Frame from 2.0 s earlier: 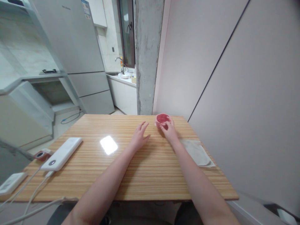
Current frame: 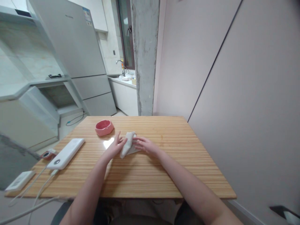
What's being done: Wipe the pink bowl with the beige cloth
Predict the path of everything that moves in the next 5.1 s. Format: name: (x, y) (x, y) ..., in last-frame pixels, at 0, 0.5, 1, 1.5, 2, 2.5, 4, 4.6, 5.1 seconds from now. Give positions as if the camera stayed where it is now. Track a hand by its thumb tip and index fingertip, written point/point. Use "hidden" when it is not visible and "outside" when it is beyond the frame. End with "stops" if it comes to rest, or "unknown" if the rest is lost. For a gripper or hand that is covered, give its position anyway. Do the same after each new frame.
pink bowl: (105, 128) (105, 128) (105, 128) (105, 128) (105, 128) (105, 127) (147, 133) stops
beige cloth: (130, 144) (110, 150) (92, 156) (91, 154) (91, 154) (91, 154) (95, 154) (141, 144) (159, 126)
right hand: (137, 139)/(136, 139) (160, 123)/(156, 128) (157, 124)/(155, 129) (149, 130)/(149, 128) (148, 134)/(146, 133) (150, 132)/(149, 131) (153, 127)/(150, 127) (145, 138)/(144, 124) (161, 121)/(160, 119)

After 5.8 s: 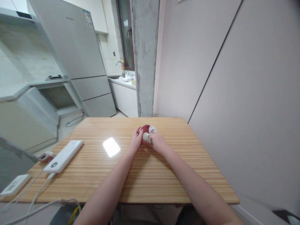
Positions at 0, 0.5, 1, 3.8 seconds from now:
left hand: (144, 130)/(144, 127) (142, 133)/(139, 126) (147, 131)/(138, 124) (143, 131)/(138, 123)

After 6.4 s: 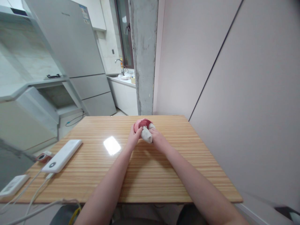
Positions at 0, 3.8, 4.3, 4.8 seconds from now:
beige cloth: (148, 133) (154, 134) (145, 133) (145, 134)
right hand: (147, 138)/(143, 137) (148, 137)/(147, 134) (145, 140)/(141, 131) (146, 140)/(141, 133)

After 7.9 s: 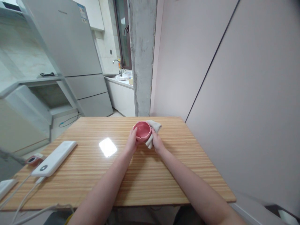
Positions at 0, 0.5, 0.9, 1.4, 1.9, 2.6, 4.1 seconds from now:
pink bowl: (142, 132) (144, 132) (145, 133) (143, 132) (141, 131) (147, 135) (148, 135)
beige cloth: (154, 131) (155, 131) (155, 131) (154, 131) (152, 132) (156, 128) (158, 126)
left hand: (139, 127)/(139, 125) (140, 128)/(140, 126) (142, 128)/(141, 127) (140, 127)/(140, 126) (138, 126)/(138, 126) (142, 128)/(144, 128) (143, 127)/(147, 130)

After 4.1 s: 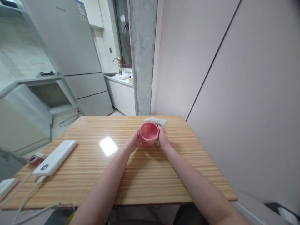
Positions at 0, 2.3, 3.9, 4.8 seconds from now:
pink bowl: (149, 134) (142, 129) (181, 124) (181, 124)
beige cloth: (158, 125) (145, 155) (141, 139) (141, 138)
left hand: (143, 126)/(147, 129) (140, 125)/(142, 124) (119, 127)/(117, 126) (121, 132)/(121, 136)
right hand: (158, 125)/(153, 127) (143, 139)/(146, 127) (160, 129)/(159, 126) (160, 133)/(159, 134)

